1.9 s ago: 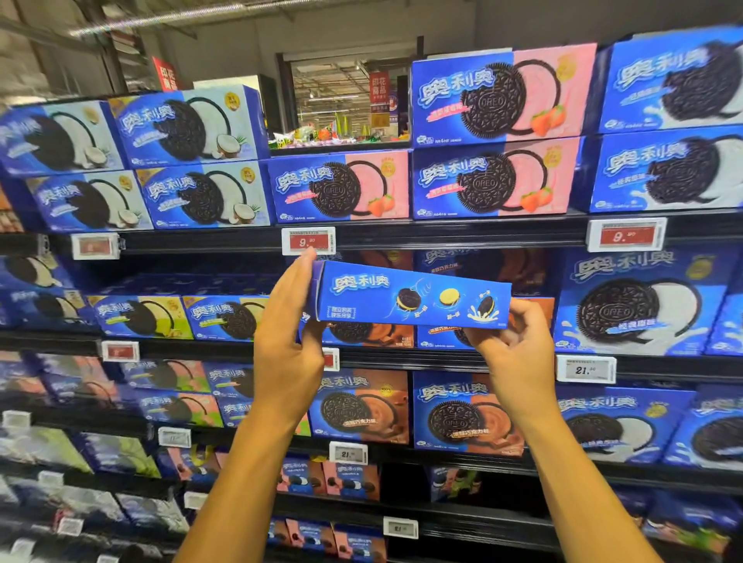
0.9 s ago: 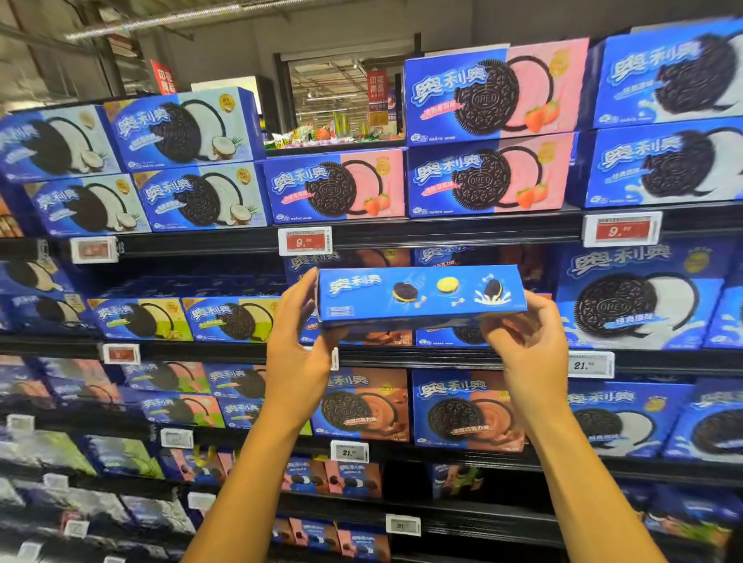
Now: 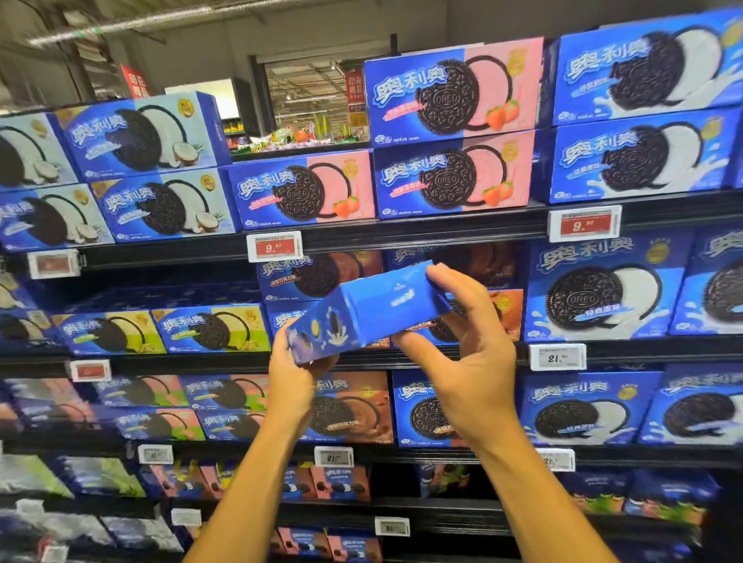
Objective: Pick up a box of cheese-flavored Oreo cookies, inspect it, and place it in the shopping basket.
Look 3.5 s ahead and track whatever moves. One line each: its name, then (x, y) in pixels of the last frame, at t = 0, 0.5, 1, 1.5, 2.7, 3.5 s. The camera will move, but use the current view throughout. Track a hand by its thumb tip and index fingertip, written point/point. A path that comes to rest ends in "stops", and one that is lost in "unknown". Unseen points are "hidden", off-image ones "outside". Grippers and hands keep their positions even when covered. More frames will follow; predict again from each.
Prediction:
blue cheese-flavored Oreo box: (369, 311) (361, 314) (360, 295) (378, 317) (419, 403) (449, 394)
left hand: (325, 343)/(318, 319) (337, 354)/(319, 336) (295, 341)/(288, 312) (298, 319)/(305, 307) (325, 393)/(351, 391) (345, 397)/(350, 371)
right hand: (394, 337)/(424, 274) (385, 337)/(415, 274) (447, 292)/(460, 269) (467, 307)/(467, 302) (511, 385)/(482, 384) (539, 396)/(502, 376)

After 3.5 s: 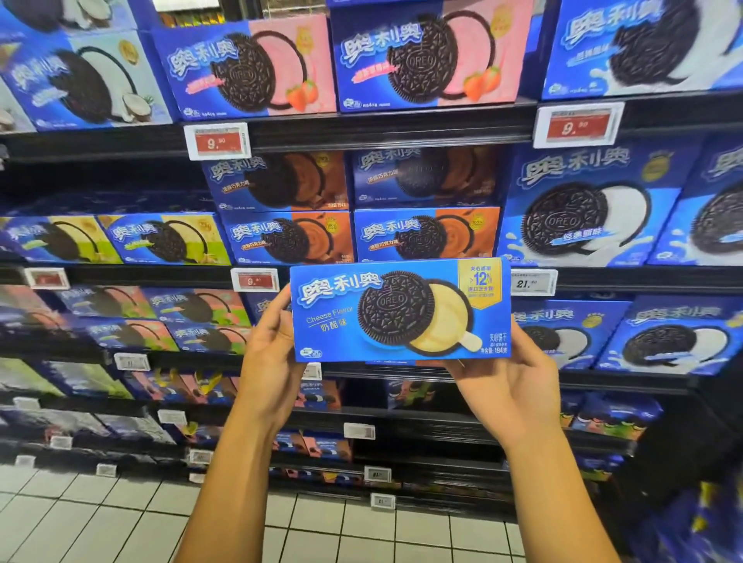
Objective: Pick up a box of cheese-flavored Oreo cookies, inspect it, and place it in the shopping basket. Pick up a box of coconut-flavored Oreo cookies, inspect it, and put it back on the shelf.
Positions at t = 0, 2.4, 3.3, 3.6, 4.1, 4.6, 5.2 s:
blue cheese-flavored Oreo box: (401, 310) outside outside outside outside outside hidden
left hand: (292, 308)/(301, 284) (508, 507)/(530, 488) outside outside outside outside (503, 535)/(515, 537)
right hand: (490, 313)/(460, 294) outside outside outside outside outside outside

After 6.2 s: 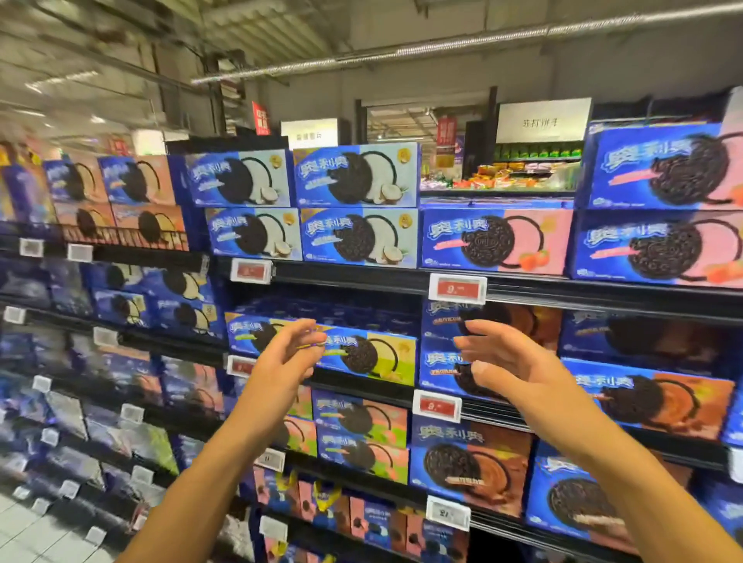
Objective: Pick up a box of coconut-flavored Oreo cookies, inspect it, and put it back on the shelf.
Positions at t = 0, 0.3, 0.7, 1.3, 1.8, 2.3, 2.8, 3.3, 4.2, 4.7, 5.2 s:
light blue coconut-flavored Oreo box: (355, 175) (355, 175) (355, 175) (348, 168) (336, 173) (318, 251) (295, 293) (301, 346) (299, 391) (291, 380) (307, 374)
left hand: (318, 347)/(320, 325) (308, 265)/(309, 245) (291, 193)/(283, 178) (300, 184)/(293, 161) (285, 200)/(279, 166) (265, 273)/(271, 251) (243, 317)/(250, 291) (240, 357)/(255, 334) (258, 431)/(264, 373) (241, 394)/(250, 345) (231, 364)/(262, 343)
right hand: (473, 367)/(464, 327) (430, 252)/(431, 219) (408, 173)/(430, 142) (397, 163)/(413, 142) (408, 171)/(416, 161) (386, 257)/(403, 233) (366, 309)/(383, 286) (381, 374)/(391, 350) (344, 438)/(326, 417) (355, 427)/(348, 412) (390, 425)/(372, 402)

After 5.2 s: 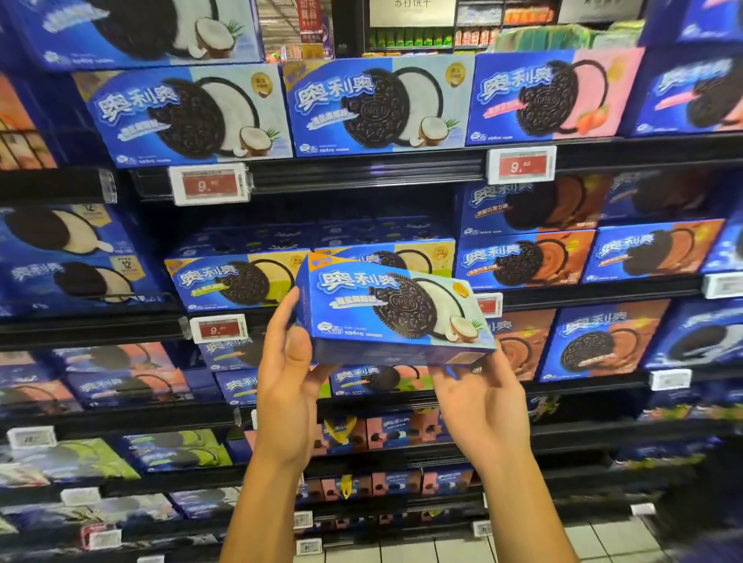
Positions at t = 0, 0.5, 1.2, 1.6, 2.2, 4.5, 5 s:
light blue coconut-flavored Oreo box: (395, 311) (393, 327) (454, 323) (504, 324) (543, 270) (448, 247) (457, 245)
left hand: (312, 327)/(302, 288) (274, 332)/(313, 315) (360, 344)/(356, 306) (416, 342)/(411, 300) (509, 314)/(492, 270) unknown
right hand: (483, 342)/(452, 323) (501, 322)/(464, 309) (547, 332)/(511, 315) (589, 330)/(547, 312) (614, 283)/(582, 257) (557, 275)/(537, 248) (567, 279)/(547, 248)

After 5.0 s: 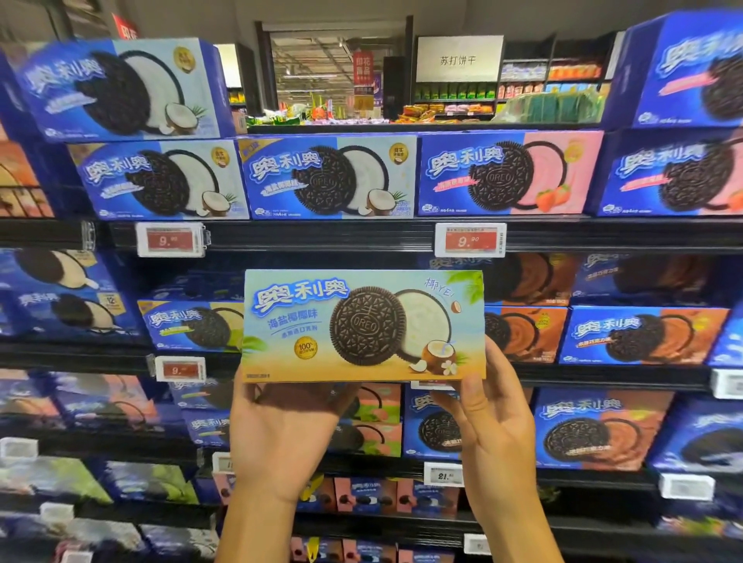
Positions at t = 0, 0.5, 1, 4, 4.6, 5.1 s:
light blue coconut-flavored Oreo box: (365, 325) (363, 322) (385, 326) (396, 341) (400, 344) (382, 342)
right hand: (461, 378)/(470, 334) (460, 369)/(460, 334) (477, 352)/(484, 321) unknown

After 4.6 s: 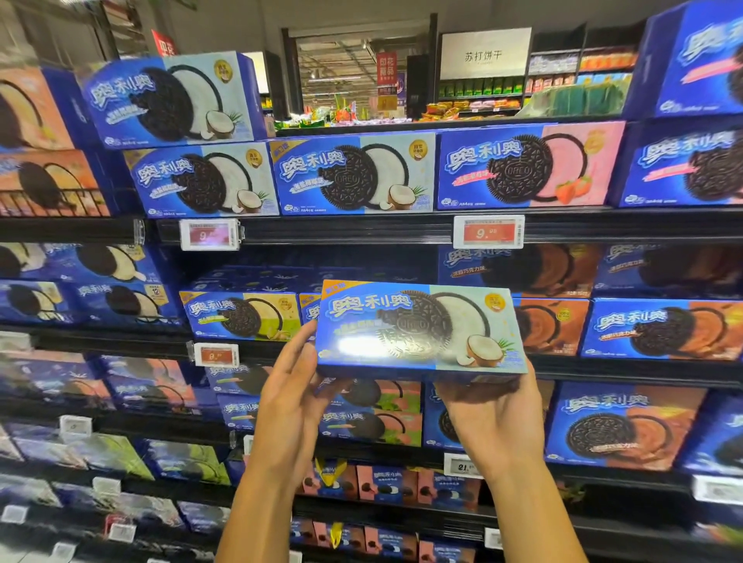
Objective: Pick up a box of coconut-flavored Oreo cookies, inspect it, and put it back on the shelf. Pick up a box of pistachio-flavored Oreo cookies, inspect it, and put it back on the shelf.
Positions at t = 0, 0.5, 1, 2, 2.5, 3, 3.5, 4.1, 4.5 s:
light blue coconut-flavored Oreo box: (419, 330) (401, 328) (401, 315) (357, 212) (336, 67) (345, 88) stops
left hand: (313, 349)/(322, 324) (290, 318)/(340, 325) (293, 318)/(312, 293) (258, 228)/(254, 185) (249, 86)/(240, 52) (272, 99)/(264, 80) (253, 147)/(249, 122) (307, 308)/(302, 289) (322, 321)/(310, 296)

